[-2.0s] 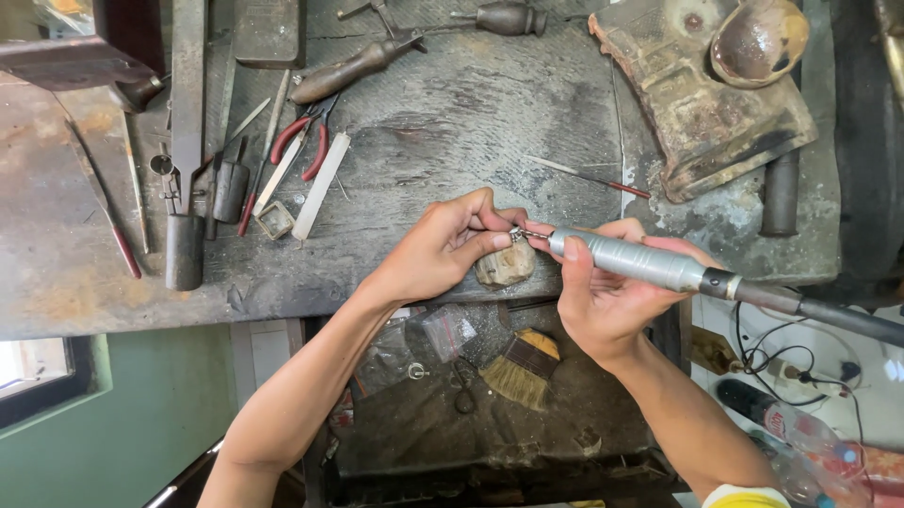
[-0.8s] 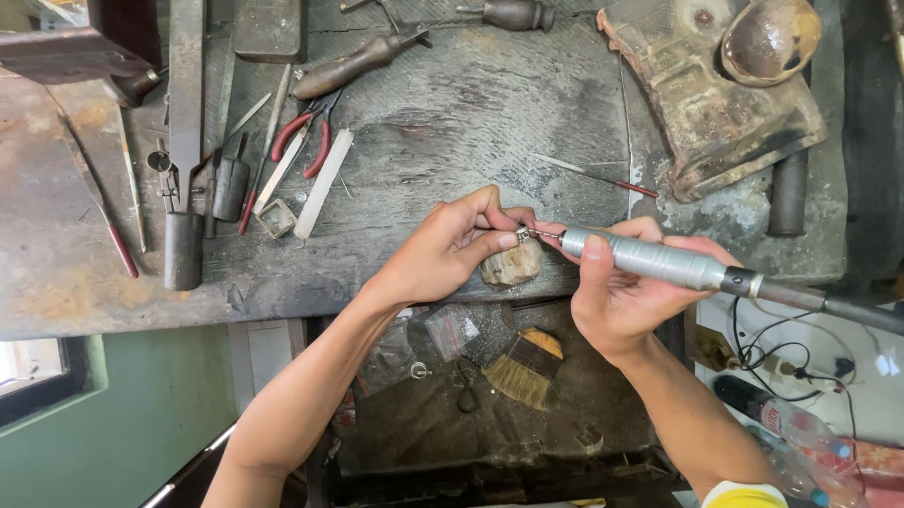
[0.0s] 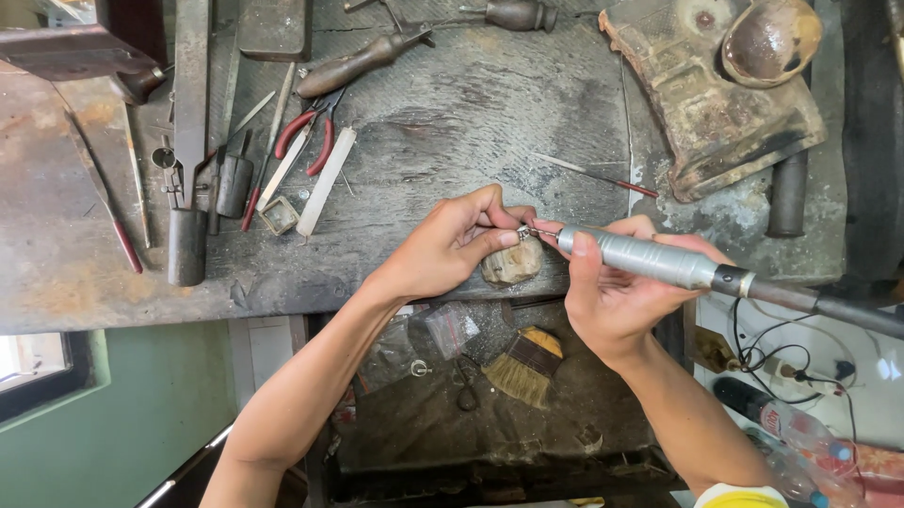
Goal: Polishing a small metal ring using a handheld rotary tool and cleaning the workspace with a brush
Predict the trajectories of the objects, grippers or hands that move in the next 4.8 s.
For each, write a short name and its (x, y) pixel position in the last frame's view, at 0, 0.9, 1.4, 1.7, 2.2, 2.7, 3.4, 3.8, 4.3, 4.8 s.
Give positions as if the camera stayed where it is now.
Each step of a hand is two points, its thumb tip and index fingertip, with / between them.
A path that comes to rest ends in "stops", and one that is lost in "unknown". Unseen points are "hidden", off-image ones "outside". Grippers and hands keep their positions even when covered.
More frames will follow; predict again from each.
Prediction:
left hand: (523, 238)/(518, 232) (525, 239)/(520, 235) (526, 239)/(519, 235) (517, 234)/(500, 239) stops
right hand: (584, 234)/(668, 238) (581, 237)/(670, 241) (585, 239)/(668, 240) (584, 243)/(656, 237) (600, 249)/(659, 247) (594, 246)/(665, 247) (575, 246)/(652, 238) (575, 244)/(653, 235) (578, 245)/(648, 238) (617, 249)/(666, 246)

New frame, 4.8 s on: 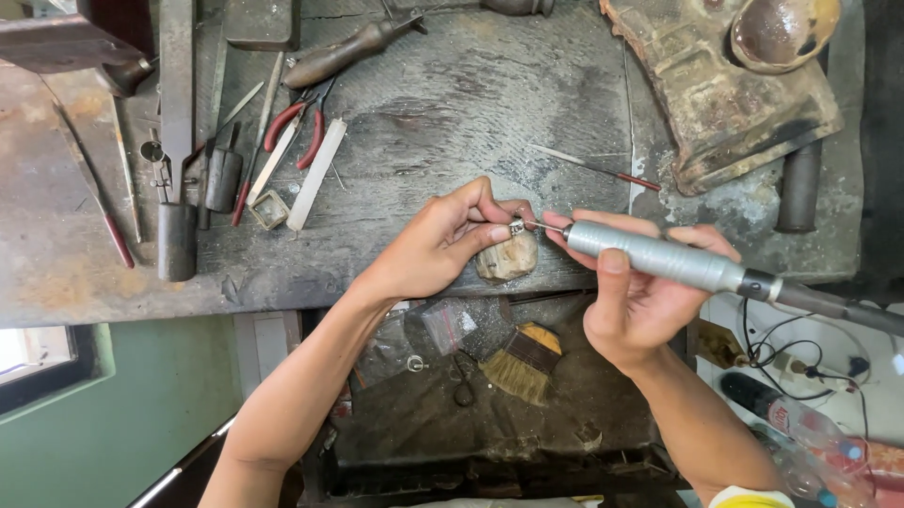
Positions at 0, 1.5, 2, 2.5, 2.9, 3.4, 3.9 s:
small silver ring: (517, 227) (517, 228) (516, 229) (507, 207) (511, 217) (513, 227) (517, 231)
silver handheld rotary tool: (657, 257) (637, 248) (659, 268) (669, 262) (664, 264) (643, 288) (634, 284)
left hand: (506, 229)/(495, 230) (508, 229)/(491, 232) (508, 232)/(505, 228) (493, 208)/(502, 198) (514, 231)/(520, 186) (504, 232)/(509, 227) (510, 236)/(509, 229)
right hand: (609, 245)/(661, 242) (559, 235)/(577, 218) (592, 245)/(616, 229) (609, 243)/(665, 235) (615, 254)/(662, 243) (587, 270)/(628, 257) (583, 260)/(618, 253)

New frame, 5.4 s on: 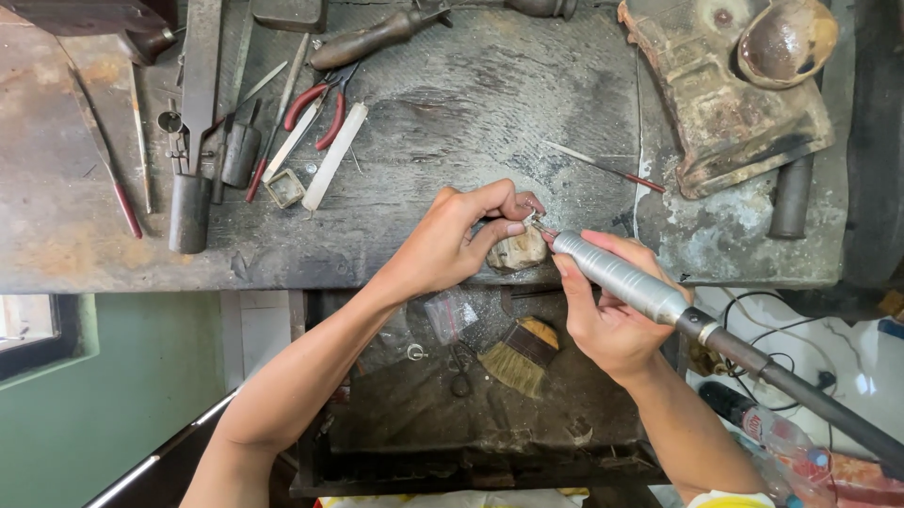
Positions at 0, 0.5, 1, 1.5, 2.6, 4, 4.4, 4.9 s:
small silver ring: (531, 220) (532, 216) (532, 217) (530, 219) (529, 216) (528, 212) (522, 206) (516, 195)
silver handheld rotary tool: (624, 281) (636, 287) (623, 288) (628, 277) (629, 283) (669, 268) (665, 260) (663, 249)
left hand: (523, 224)/(516, 225) (525, 223)/(515, 220) (525, 223)/(515, 223) (524, 225)/(515, 225) (522, 223)/(513, 222) (523, 223)/(535, 192) (519, 216)/(537, 190) (508, 201)/(522, 178)
right hand: (559, 255)/(591, 245) (580, 259)/(610, 251) (564, 261)/(595, 249) (564, 255)/(595, 242) (568, 258)/(594, 244) (608, 249)/(630, 223) (608, 244)/(635, 213) (613, 235)/(636, 204)

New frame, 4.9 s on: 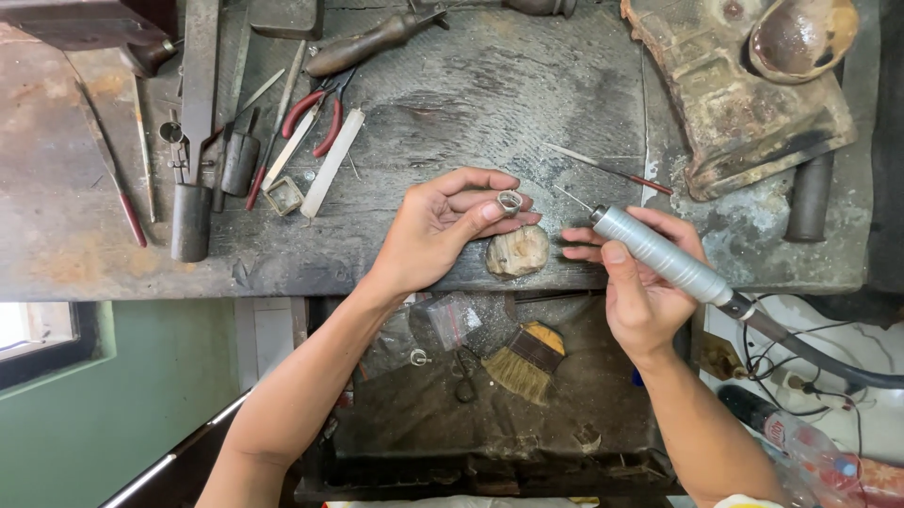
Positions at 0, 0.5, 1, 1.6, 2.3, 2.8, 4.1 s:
small silver ring: (510, 202) (506, 203) (507, 209) (508, 215) (491, 239) (477, 323) (438, 340)
silver handheld rotary tool: (664, 257) (666, 248) (663, 238) (647, 216) (628, 192) stops
flat brush with yellow handle: (527, 360) (527, 360) (527, 360) (527, 360) (527, 360) (534, 367) (513, 345)
left hand: (501, 208)/(516, 184) (495, 201)/(517, 185) (510, 229)/(507, 188) (517, 238)/(506, 178) (514, 254)/(498, 199) (489, 336)/(472, 286) (442, 344)/(438, 353)
right hand: (612, 242)/(636, 209) (616, 236)/(634, 201) (631, 239)/(632, 202) (635, 239)/(610, 213) (581, 323)/(583, 279) (529, 388)/(549, 358) (517, 362)/(537, 335)

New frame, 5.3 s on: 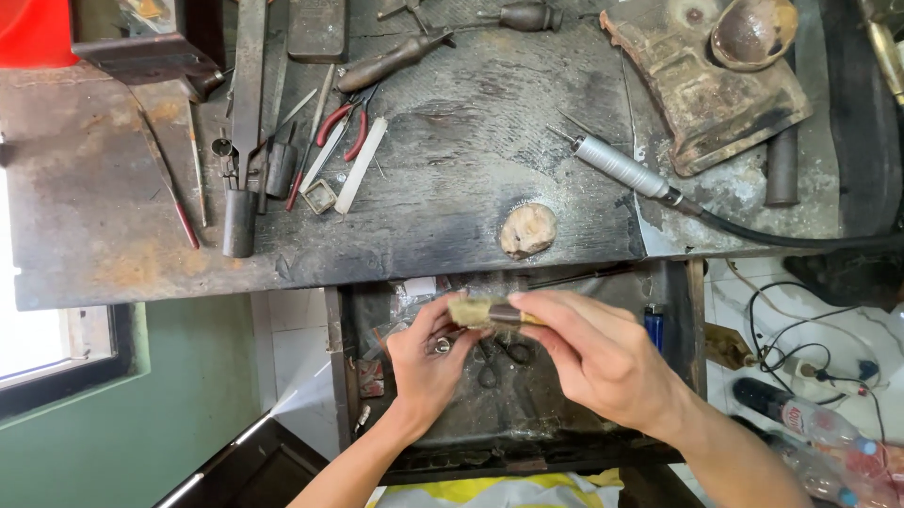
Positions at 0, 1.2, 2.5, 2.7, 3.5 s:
small silver ring: (442, 344) (499, 246) (527, 192) (532, 197) (547, 199)
silver handheld rotary tool: (621, 168) (626, 167) (694, 307) (687, 270) (659, 237)
flat brush with yellow handle: (497, 313) (563, 330) stops
left hand: (483, 327)/(462, 296) (512, 252)/(487, 219) (524, 206)/(526, 181) (527, 209)/(532, 188) (541, 204)/(550, 192)
right hand: (528, 329)/(518, 300) (627, 199)/(645, 165) (650, 304)/(729, 299) (643, 268)/(703, 247) (623, 231)/(672, 225)

